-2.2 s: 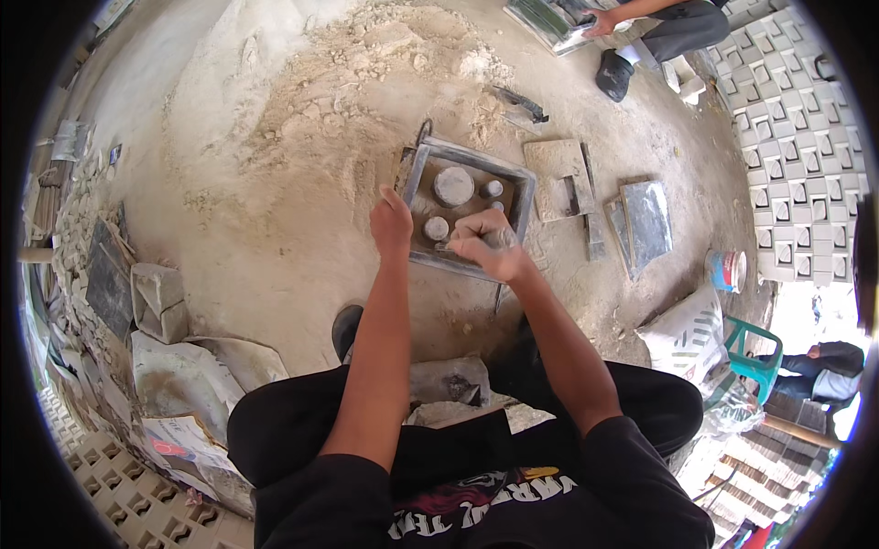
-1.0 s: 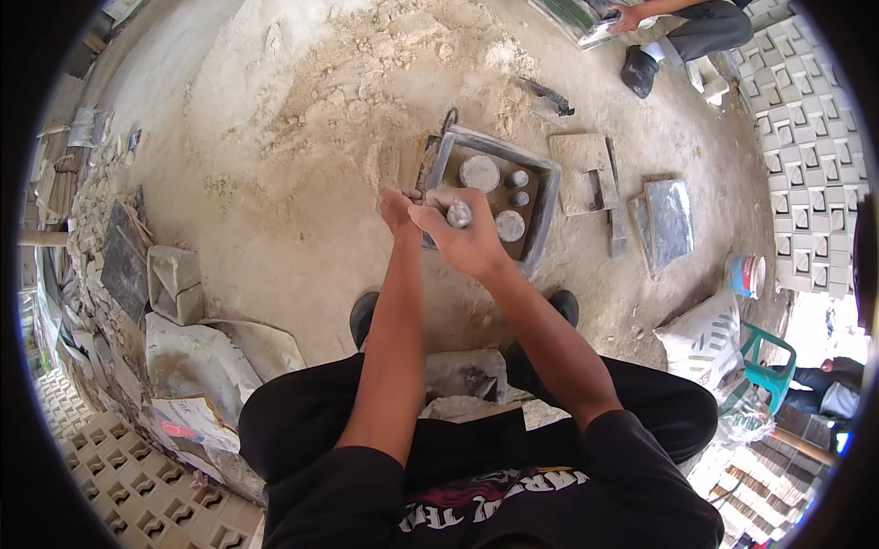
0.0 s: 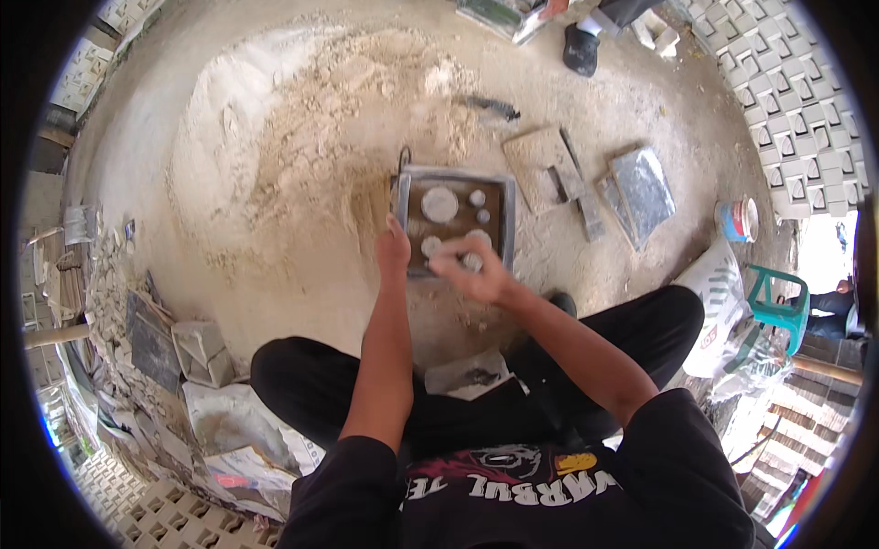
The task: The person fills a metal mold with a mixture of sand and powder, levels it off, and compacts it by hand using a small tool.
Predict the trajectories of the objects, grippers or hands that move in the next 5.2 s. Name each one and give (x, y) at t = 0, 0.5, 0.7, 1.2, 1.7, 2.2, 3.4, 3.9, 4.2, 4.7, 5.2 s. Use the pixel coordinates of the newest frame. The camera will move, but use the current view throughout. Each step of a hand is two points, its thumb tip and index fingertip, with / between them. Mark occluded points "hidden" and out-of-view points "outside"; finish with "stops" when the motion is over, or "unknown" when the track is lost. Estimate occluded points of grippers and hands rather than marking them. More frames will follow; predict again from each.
metal hand tamper: (463, 259) (500, 247) (493, 258) (494, 253) (491, 240) (562, 177) hidden hidden hidden (529, 203) (540, 204)
left hand: (393, 215)/(400, 239) (403, 222)/(398, 226) (402, 232)/(397, 237) (402, 230)/(397, 234) (406, 223)/(398, 229) (399, 206)/(392, 214) (396, 221)/(383, 225) (397, 217)/(387, 223) (398, 213)/(387, 217) (404, 207)/(385, 213) (402, 216)/(383, 205)
right hand: (442, 263)/(451, 270) (479, 237)/(483, 262) (472, 247)/(474, 259) (482, 225)/(477, 242) (485, 193)/(483, 225) (529, 151)/(537, 166) (493, 209)/(503, 205) (499, 206)/(502, 202) (493, 201)/(505, 202) (508, 171)/(523, 178) (542, 118)/(538, 153)

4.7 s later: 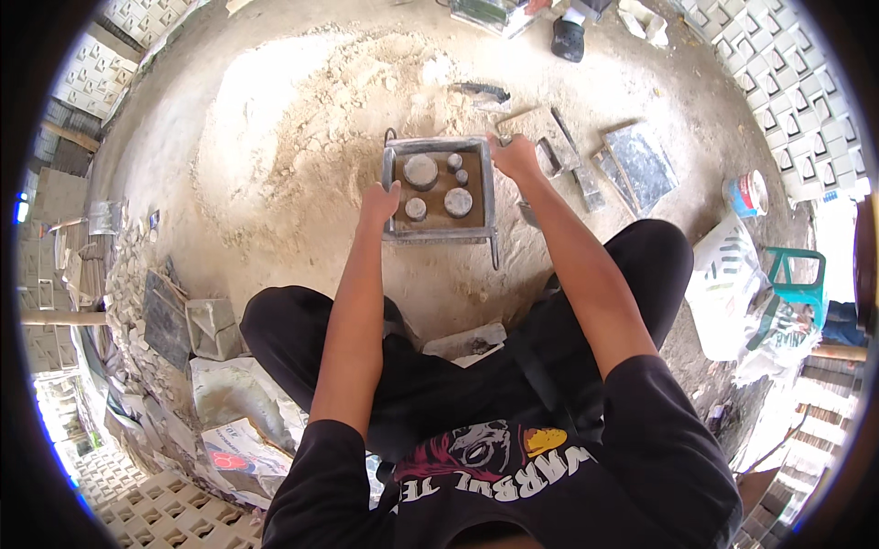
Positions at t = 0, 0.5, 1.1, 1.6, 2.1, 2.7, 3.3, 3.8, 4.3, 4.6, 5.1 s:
metal hand tamper: (514, 167) (501, 137) (455, 163) (439, 163) (441, 163) (455, 161) (462, 145) (463, 133) (472, 159) (481, 164) (477, 132)
left hand: (398, 182)/(383, 191) (395, 188)/(379, 182) (380, 193)/(386, 214) (376, 196)/(385, 218) (380, 190)/(387, 213) (390, 198)/(381, 187) (388, 190)/(389, 214) stops
right hand: (488, 137)/(506, 146) (487, 60)/(493, 95) (455, 121)/(454, 155) (421, 138)/(430, 158) (413, 161)/(419, 157) (436, 161)/(441, 167) (458, 113)/(455, 140) (442, 110)/(445, 128) (452, 161)/(466, 170) (459, 162)/(477, 174) (464, 100)/(486, 128)

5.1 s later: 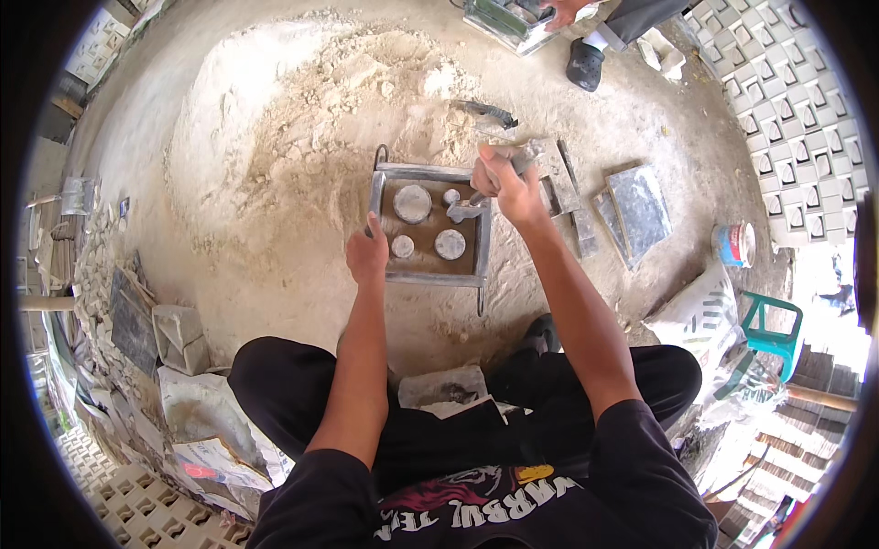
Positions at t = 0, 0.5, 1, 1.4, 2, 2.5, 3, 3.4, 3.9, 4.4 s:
metal hand tamper: (493, 187) (488, 181) (489, 164) (505, 172) (525, 180) (526, 183) (517, 182) (505, 177) (476, 187) (518, 188)
left hand: (375, 214)/(371, 239) (377, 214)/(371, 241) (376, 214)/(372, 241) (399, 207)/(368, 198) (458, 198)/(434, 161) (458, 199)/(453, 164) (368, 191)/(352, 198) (375, 188)/(362, 203) (375, 185)/(366, 204) (422, 206)/(396, 188)
right hand: (484, 145)/(503, 182) (477, 158)/(482, 178) (486, 125)/(482, 154) (501, 142)/(501, 168) (510, 162)/(505, 173) (530, 152)/(517, 184) (535, 144)/(533, 177) (521, 151)/(529, 183) (473, 192)/(497, 194) (537, 163)/(545, 187)

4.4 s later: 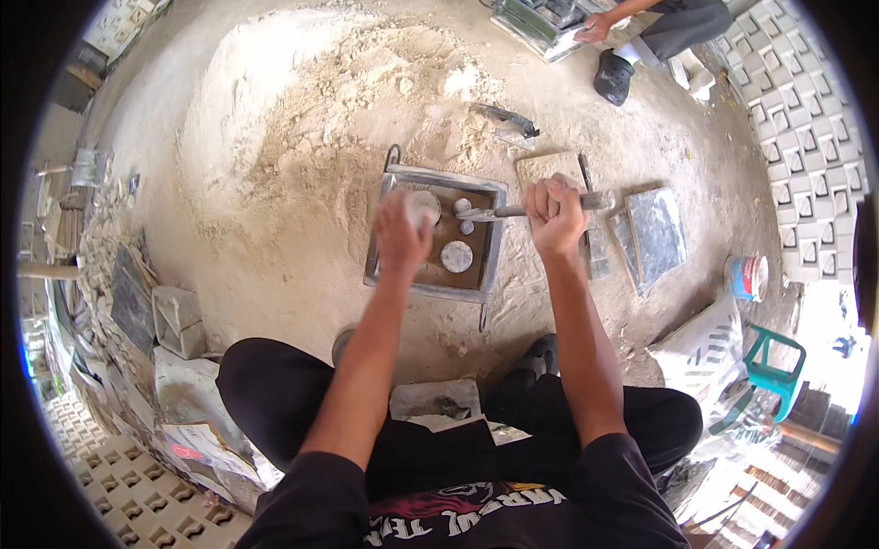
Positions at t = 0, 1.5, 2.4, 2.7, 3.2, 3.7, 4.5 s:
metal hand tamper: (533, 209) (487, 206) (552, 182) (530, 213) (526, 187) (517, 197) (465, 212)
left hand: (431, 214)/(407, 193) (392, 212)/(374, 223) (391, 215)/(379, 230) stops
right hand: (555, 184)/(561, 210) (469, 188)/(479, 210) (577, 133)/(572, 179) (558, 170)/(539, 207) (561, 142)/(542, 177) (537, 152)/(521, 189) (442, 181)/(450, 212)

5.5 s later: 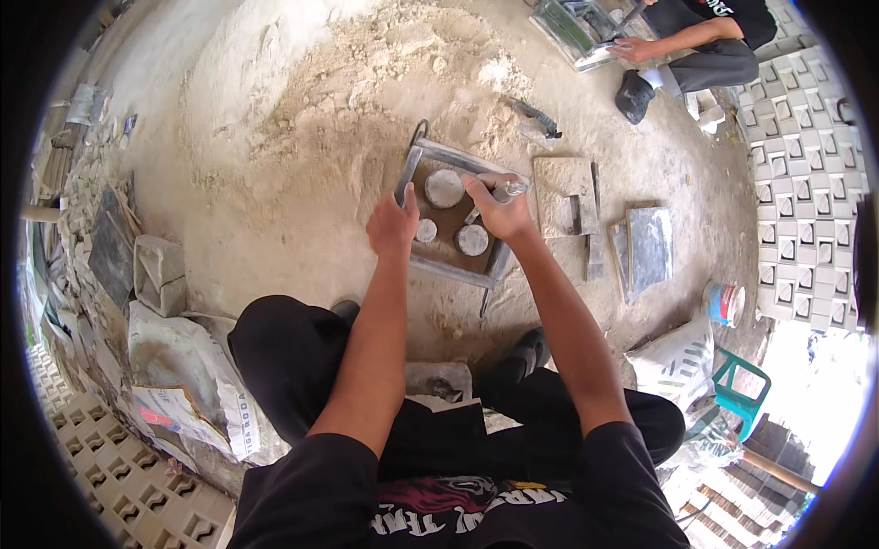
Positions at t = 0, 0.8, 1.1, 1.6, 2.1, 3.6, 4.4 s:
metal hand tamper: (493, 200) (498, 192) (508, 197) (501, 200) (519, 168) (457, 127) (450, 128)
left hand: (412, 187)/(394, 201) (411, 187)/(391, 201) (410, 187)/(389, 203) (402, 189)/(388, 204) (407, 186)/(394, 202) (399, 190)/(389, 204) (395, 191)/(392, 204)
right hand: (467, 170)/(482, 200) (468, 179)/(486, 198) (488, 174)/(488, 187) (499, 179)/(499, 200) (527, 122)/(513, 145) (434, 116)/(444, 130) (425, 122)/(435, 137)

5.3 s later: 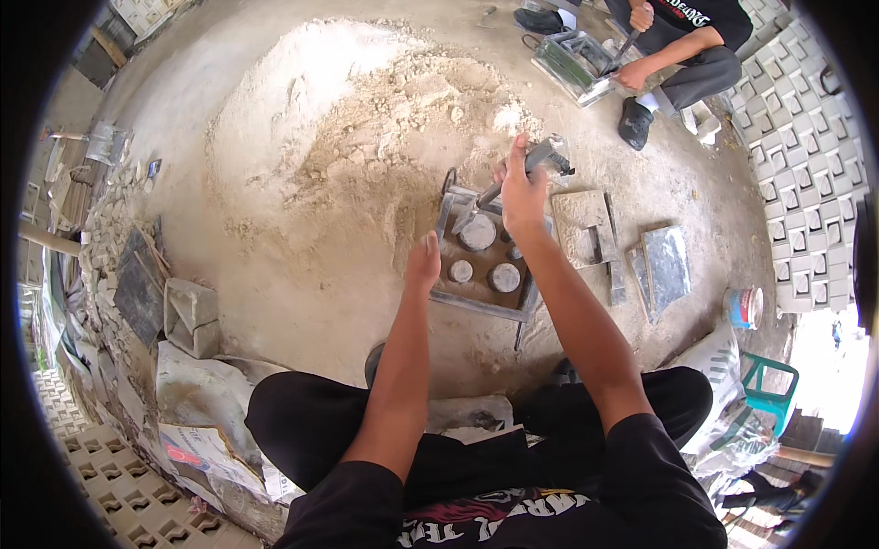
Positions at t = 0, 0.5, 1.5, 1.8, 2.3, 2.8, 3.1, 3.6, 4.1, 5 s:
metal hand tamper: (503, 187) (482, 186) (483, 211) (469, 223) (465, 255) (454, 252) (477, 266) (510, 275) (488, 274) (531, 293)
left hand: (432, 233)/(435, 242) (427, 233)/(432, 251) (415, 238)/(416, 251) (409, 239)/(414, 254) (396, 246)/(417, 251) (400, 254)/(423, 259) (398, 247)/(420, 255) (428, 242)/(425, 244) (423, 249)/(418, 240) (456, 275)/(439, 246)
right hand: (519, 137)/(511, 164) (470, 151)/(468, 181) (466, 177)/(465, 207) (452, 193)/(449, 221) (447, 223)/(447, 249) (429, 242)/(434, 246) (453, 272)/(458, 274) (488, 269)/(489, 267) (470, 280)/(471, 278) (510, 292)/(522, 305)

